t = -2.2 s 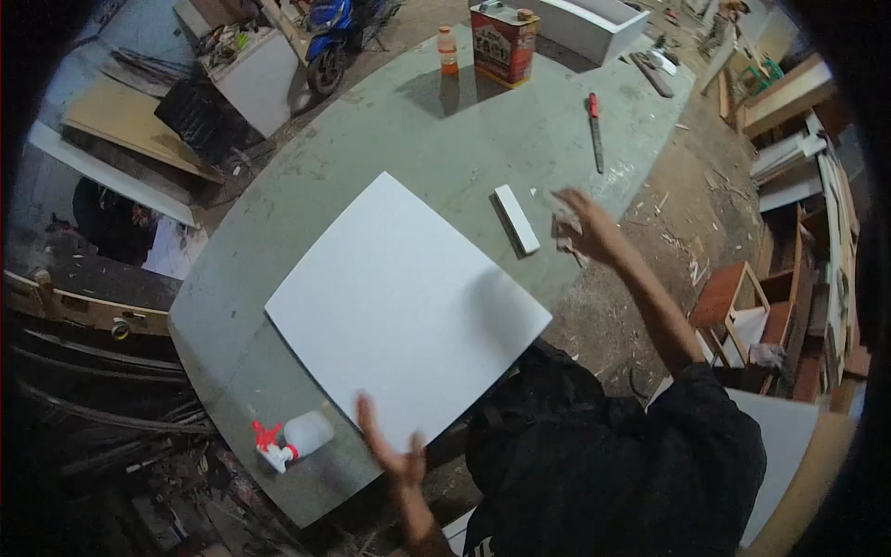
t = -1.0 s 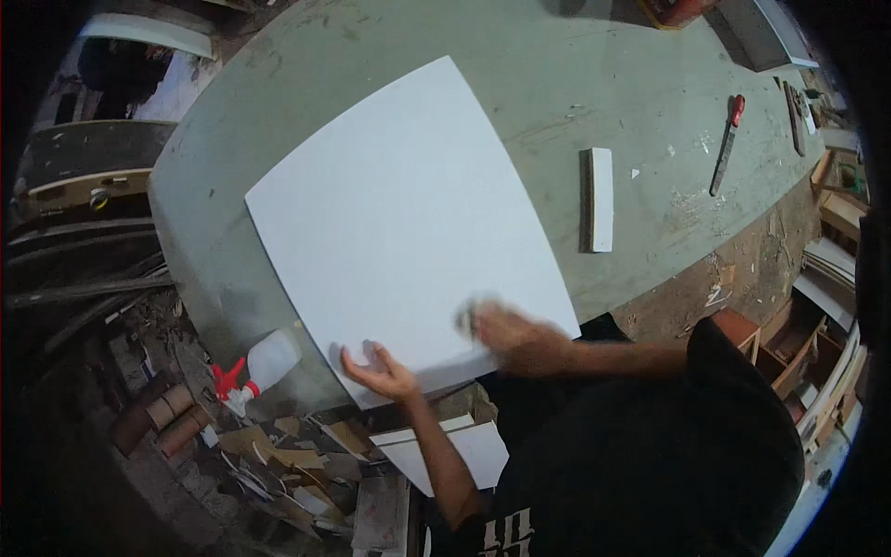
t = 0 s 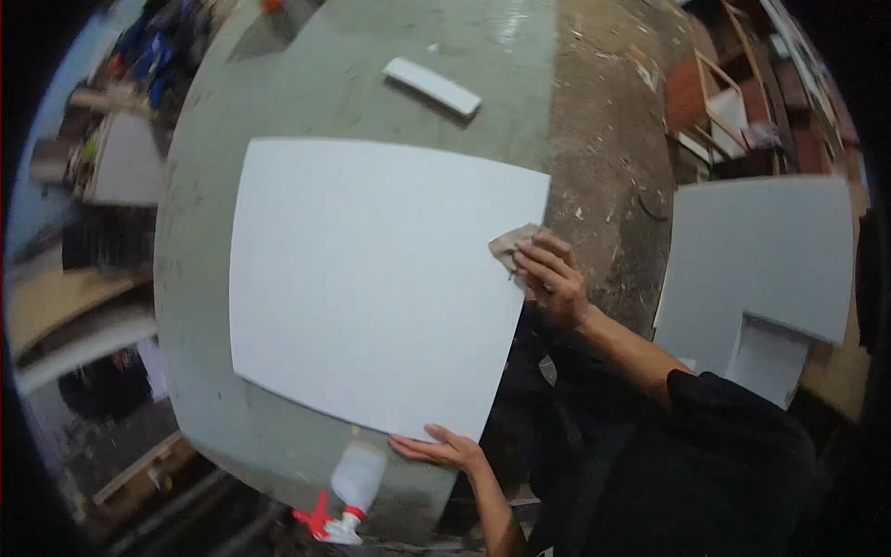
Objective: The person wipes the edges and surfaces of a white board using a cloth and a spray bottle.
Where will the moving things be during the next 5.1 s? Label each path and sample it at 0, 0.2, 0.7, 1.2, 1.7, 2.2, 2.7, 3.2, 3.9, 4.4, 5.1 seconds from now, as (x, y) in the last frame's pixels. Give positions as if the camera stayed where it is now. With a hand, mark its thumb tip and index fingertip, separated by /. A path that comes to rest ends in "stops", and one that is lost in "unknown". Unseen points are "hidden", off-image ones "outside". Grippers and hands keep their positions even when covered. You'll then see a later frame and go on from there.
small beige cloth: (514, 248) (516, 298) (519, 263) (531, 221) (532, 210) (532, 216) (535, 221) (533, 244) (530, 228) (529, 192) (446, 242)
left hand: (430, 427)/(394, 436) (419, 413)/(375, 415) (427, 395)/(381, 387) (420, 407)/(380, 396) (420, 414)/(378, 403) unknown
right hand: (524, 275)/(518, 256) (518, 318)/(520, 308) (523, 255)/(526, 267) (532, 215)/(538, 232) (533, 193)/(537, 208) (539, 189)/(541, 207) (538, 202)/(544, 214) (536, 219)/(540, 237) (533, 211)/(543, 219) (525, 197)/(532, 194) (457, 233)/(434, 236)

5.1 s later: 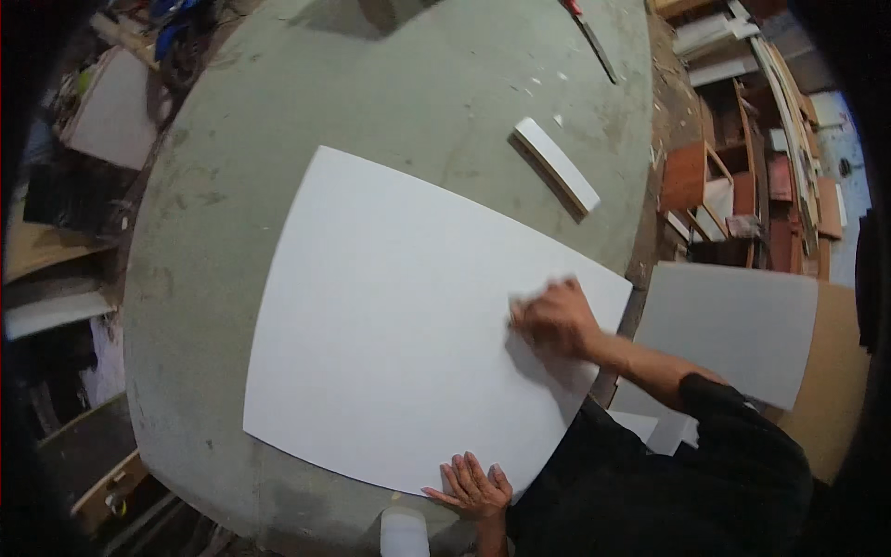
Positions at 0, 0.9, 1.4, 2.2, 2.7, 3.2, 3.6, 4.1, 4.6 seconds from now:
small beige cloth: (518, 315) (345, 195) (279, 417) (477, 477) (580, 343) (491, 463) (494, 497) (500, 484) (498, 496)
spray bottle with red trigger: (404, 536) (404, 536) (404, 536) (390, 545) outside stops
left hand: (495, 468)/(465, 456) (503, 470)/(449, 482) (486, 465)/(444, 480) (411, 503)/(375, 518) (359, 528)/(332, 538) (477, 505)/(442, 504) (467, 488)/(435, 477) (461, 496)/(431, 480) (460, 492)/(430, 475)
right hand: (534, 310)/(514, 310) (355, 180)/(348, 177) (297, 417)/(283, 417) (505, 500)/(476, 489) (561, 380)/(581, 339) (501, 490)/(493, 474) (502, 510)/(497, 510) (504, 480)/(508, 483) (502, 489)/(505, 493)

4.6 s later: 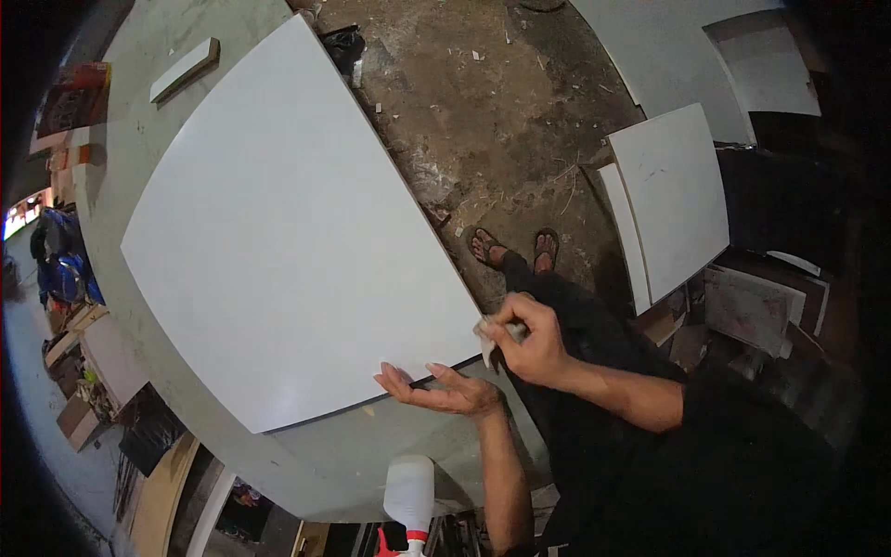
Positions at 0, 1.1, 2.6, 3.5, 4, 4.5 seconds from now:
large white board: (292, 244) (292, 244) (291, 255) (152, 281) (53, 408) (182, 397)
left hand: (432, 366)/(386, 368) (435, 365)/(388, 367) (416, 359)/(398, 391) (295, 498)/(274, 485) (158, 532)/(133, 472) outside/(220, 518)
right hand: (485, 326)/(500, 327) (475, 309)/(495, 317) (362, 114)/(374, 99) unknown

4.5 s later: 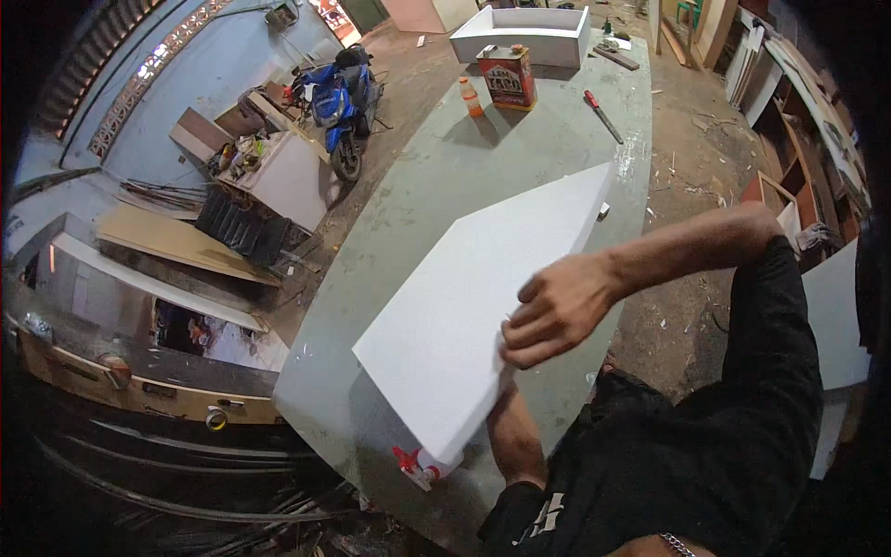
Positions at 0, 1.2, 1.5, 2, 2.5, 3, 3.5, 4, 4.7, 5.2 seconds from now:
large white board: (476, 299) (512, 331) stops
small beige cloth: hidden (607, 376) (602, 384) (640, 375) (675, 356) (662, 329) (615, 291) (611, 311) (608, 270) (609, 288)
spray bottle with red trigger: (430, 465) (430, 465) (431, 463) (563, 427) (593, 400) (568, 475) (451, 460) (434, 457) stops
left hand: (444, 398)/(472, 346) (463, 471)/(427, 484) (443, 464)/(414, 446) (575, 415)/(569, 400) (589, 377)/(583, 391) (543, 451)/(544, 463) (406, 479)/(403, 462) (436, 455)/(411, 455) (480, 483)/(439, 486) (472, 364)/(436, 364)
right hand: (529, 360)/(517, 348) (606, 383)/(605, 367) (602, 382)/(609, 357) (637, 371)/(640, 359) (670, 356)/(671, 347) (659, 328)/(653, 323) (620, 302)/(615, 287) (610, 338)/(607, 321) (603, 278)/(604, 271) (609, 290)/(604, 281)

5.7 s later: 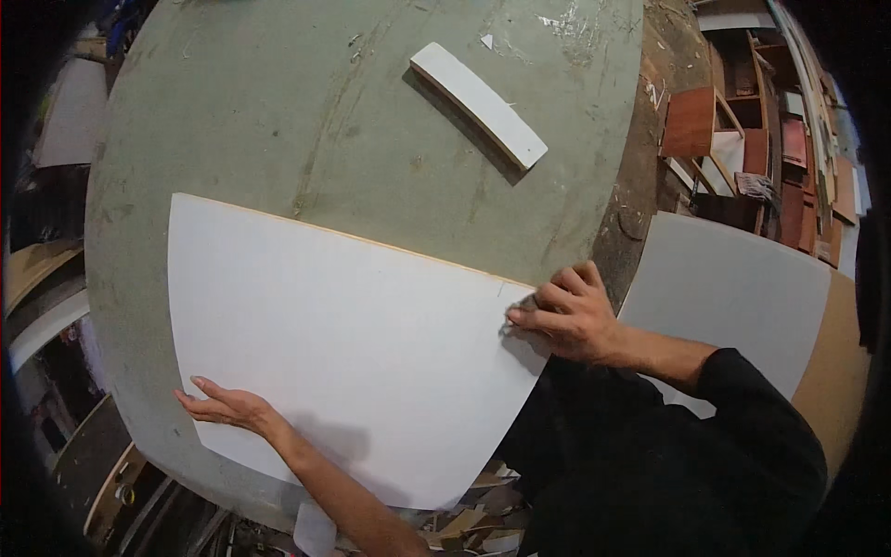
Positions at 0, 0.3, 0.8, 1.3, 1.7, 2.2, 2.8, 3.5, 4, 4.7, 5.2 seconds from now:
small beige cloth: (519, 319) (522, 319) (516, 300) (509, 301) (446, 327) (241, 264) (206, 314) (224, 429) (423, 498) (422, 415) (413, 447)
left hand: (198, 378)/(181, 388) (197, 378)/(182, 385) (194, 386)/(182, 384) (203, 375)/(187, 377) (213, 371)/(195, 376) (220, 358)/(200, 367) (236, 424)/(223, 424) (378, 488)/(341, 479) (360, 510)/(332, 488) (345, 482)/(311, 467) (343, 479)/(308, 466)
right hand: (521, 322)/(505, 312) (528, 326)/(515, 307) (529, 302)/(524, 292) (510, 307)/(502, 298) (441, 305)/(433, 303) (242, 253)/(236, 248) (216, 319)/(205, 312) (236, 420)/(223, 427) (435, 496)/(407, 481) (451, 445)/(426, 440) (436, 456)/(420, 443)

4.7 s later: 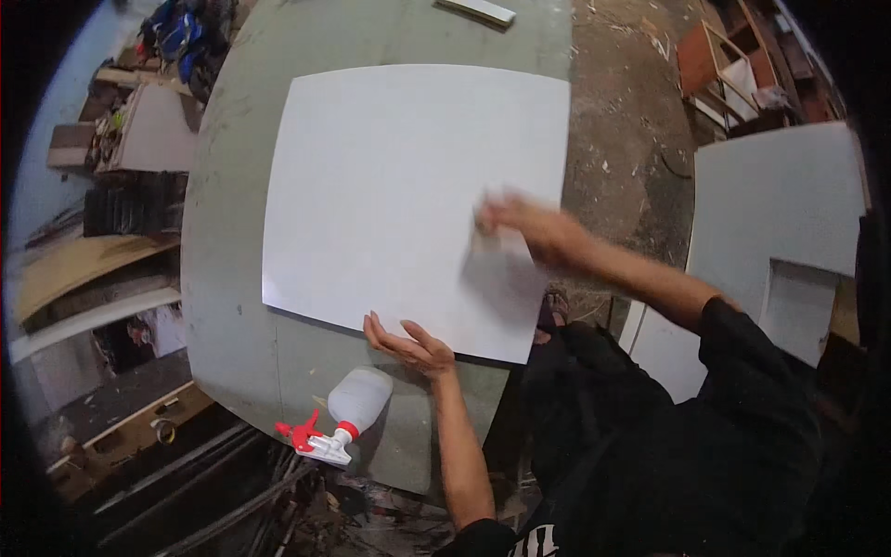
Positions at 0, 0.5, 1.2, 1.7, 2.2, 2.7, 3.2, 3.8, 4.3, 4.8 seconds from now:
small beige cloth: (484, 223) (480, 271) (498, 264) (571, 362) (514, 350) (522, 350) (527, 318) (554, 358) (532, 319) (545, 260)
left hand: (407, 318)/(373, 310) (405, 313)/(370, 308) (412, 310)/(380, 301) (410, 309)/(380, 298) (405, 318)/(372, 299) (421, 292)/(393, 256) (416, 289)/(394, 253) (418, 285)/(397, 255) (457, 268)/(425, 244) (445, 267)/(419, 243)
right hand: (519, 269)/(492, 253) (506, 287)/(487, 263) (526, 279)/(503, 257) (589, 375)/(578, 363) (520, 359)/(524, 350) (524, 347)/(529, 353) (526, 327)/(535, 329) (552, 371)/(556, 365) (528, 328)/(534, 333) (537, 277)/(545, 289)

